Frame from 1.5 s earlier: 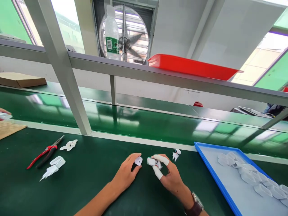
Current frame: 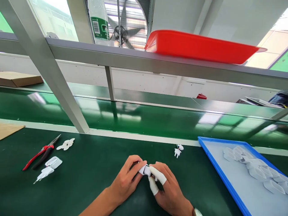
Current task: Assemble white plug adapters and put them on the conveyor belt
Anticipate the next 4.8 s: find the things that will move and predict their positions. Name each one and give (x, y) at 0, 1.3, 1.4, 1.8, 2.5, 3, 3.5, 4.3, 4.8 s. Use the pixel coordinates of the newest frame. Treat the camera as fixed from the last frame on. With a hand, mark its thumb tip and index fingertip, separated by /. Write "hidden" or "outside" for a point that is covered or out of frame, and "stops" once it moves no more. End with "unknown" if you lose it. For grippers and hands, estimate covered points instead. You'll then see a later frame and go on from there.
white plug insert with circuit board: (151, 172) (159, 172) (159, 172) (158, 176) (159, 174) (153, 178) (157, 171) (132, 127) (132, 127)
white adapter housing: (144, 170) (147, 171) (146, 171) (148, 172) (150, 171) (148, 170) (152, 170) (127, 127) (127, 127)
left hand: (140, 170)/(147, 163) (143, 174)/(149, 169) (143, 174)/(149, 169) (144, 174)/(149, 170) (145, 175)/(149, 168) (145, 174)/(149, 166) (144, 171)/(150, 163) (140, 156)/(140, 147) (140, 161)/(142, 156)
right hand: (155, 177)/(149, 168) (154, 179)/(149, 169) (155, 180)/(147, 169) (154, 178)/(149, 169) (154, 177)/(152, 167) (151, 170)/(147, 168) (150, 177)/(146, 170) (156, 172)/(155, 171) (223, 157)/(226, 153)

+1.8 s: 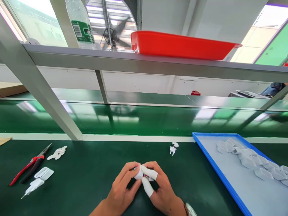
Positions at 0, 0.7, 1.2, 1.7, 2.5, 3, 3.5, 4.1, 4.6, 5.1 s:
white plug insert with circuit board: (147, 176) (150, 174) (143, 178) (150, 171) (125, 129) stops
white adapter housing: (139, 173) (141, 172) (138, 171) (146, 170) (120, 130) stops
white plug insert with circuit board: (174, 149) (174, 149) (174, 149) (174, 149) (174, 149) (174, 149) (174, 149) (157, 155) (139, 161) (142, 160)
left hand: (137, 175)/(142, 171) (140, 176)/(142, 168) (138, 175)/(142, 167) (139, 172)/(145, 164) (135, 158)/(135, 148) (136, 162)/(138, 158) (140, 168)/(143, 163) (137, 166)/(141, 159) (139, 166)/(140, 153) (138, 168)/(139, 156)
right hand: (147, 178)/(141, 169) (148, 177)/(145, 168) (145, 171)/(141, 169) (145, 177)/(140, 171) (151, 172)/(151, 171) (216, 150)/(219, 146) unknown

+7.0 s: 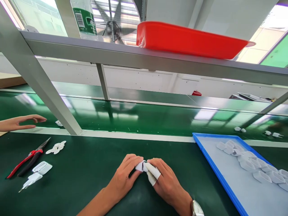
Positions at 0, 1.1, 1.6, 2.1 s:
white plug insert with circuit board: (146, 167) (147, 169) (150, 170) (146, 178)
left hand: (140, 169)/(145, 160) (145, 172)/(146, 164) (145, 173)/(145, 163) (141, 172)/(145, 161)
right hand: (153, 171)/(145, 164) (150, 174)/(143, 165) (150, 174)/(146, 163) (147, 169)/(141, 168)

